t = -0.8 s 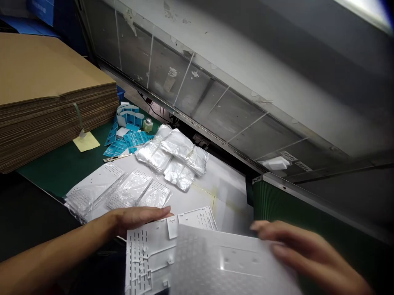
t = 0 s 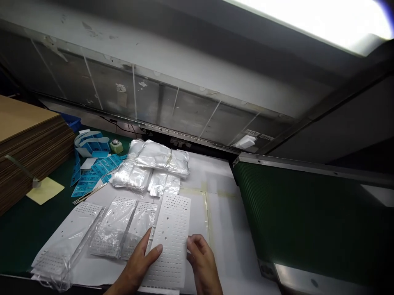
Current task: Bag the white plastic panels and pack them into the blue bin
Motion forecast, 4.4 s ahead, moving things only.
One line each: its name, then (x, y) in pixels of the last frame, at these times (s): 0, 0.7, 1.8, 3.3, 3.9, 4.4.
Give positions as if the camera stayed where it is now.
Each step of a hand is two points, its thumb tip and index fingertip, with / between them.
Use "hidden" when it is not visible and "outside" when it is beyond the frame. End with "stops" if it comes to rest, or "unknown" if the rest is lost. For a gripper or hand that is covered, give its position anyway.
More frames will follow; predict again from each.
white slotted plastic panel: (169, 241) (168, 240) (197, 239) (212, 228) (209, 240) (200, 222)
clear plastic bag: hidden hidden (167, 182) (177, 204) (172, 194) (174, 189)
left hand: (161, 241)/(162, 224) (159, 238)/(163, 226) (175, 191)/(174, 186) (187, 217)/(186, 208) (180, 200)/(177, 199) (181, 192)/(180, 194)
right hand: (189, 239)/(188, 246) (183, 237)/(176, 237) (202, 246)/(208, 242) (217, 233)/(213, 230) (215, 247)/(211, 244) (205, 227)/(201, 227)

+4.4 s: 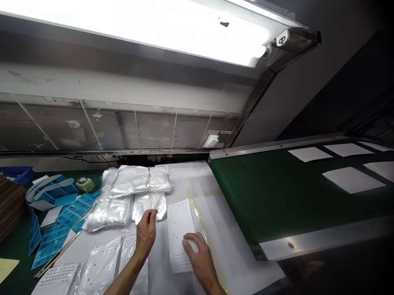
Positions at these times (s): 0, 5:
white slotted plastic panel: (182, 235) (84, 286)
clear plastic bag: (150, 211) outside
left hand: (156, 212)/(159, 214) outside
right hand: (186, 239)/(184, 239) (95, 274)/(99, 265)

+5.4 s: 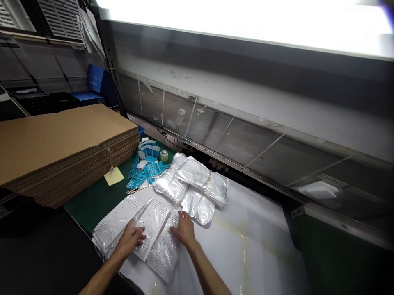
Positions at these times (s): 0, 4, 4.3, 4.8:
right hand: (172, 224)/(176, 215) outside outside outside

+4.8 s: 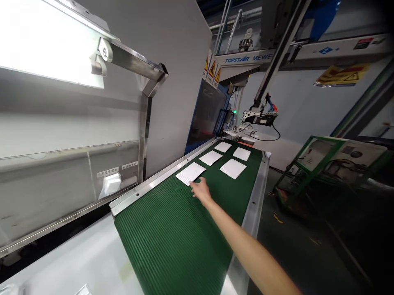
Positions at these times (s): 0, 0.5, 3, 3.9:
white slotted plastic panel: (158, 279) outside hidden hidden
white slotted plastic panel: (190, 173) (158, 183) hidden hidden
right hand: (189, 184)/(190, 183) (164, 189)/(164, 181) unknown

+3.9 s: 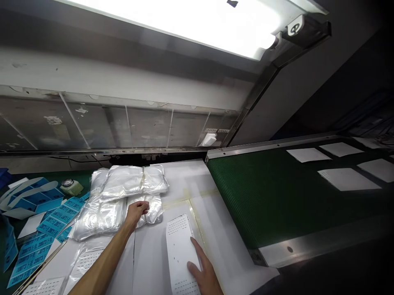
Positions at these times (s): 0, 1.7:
clear plastic bag: (147, 211) (151, 253)
left hand: (148, 202)/(148, 203) (144, 240)/(150, 233)

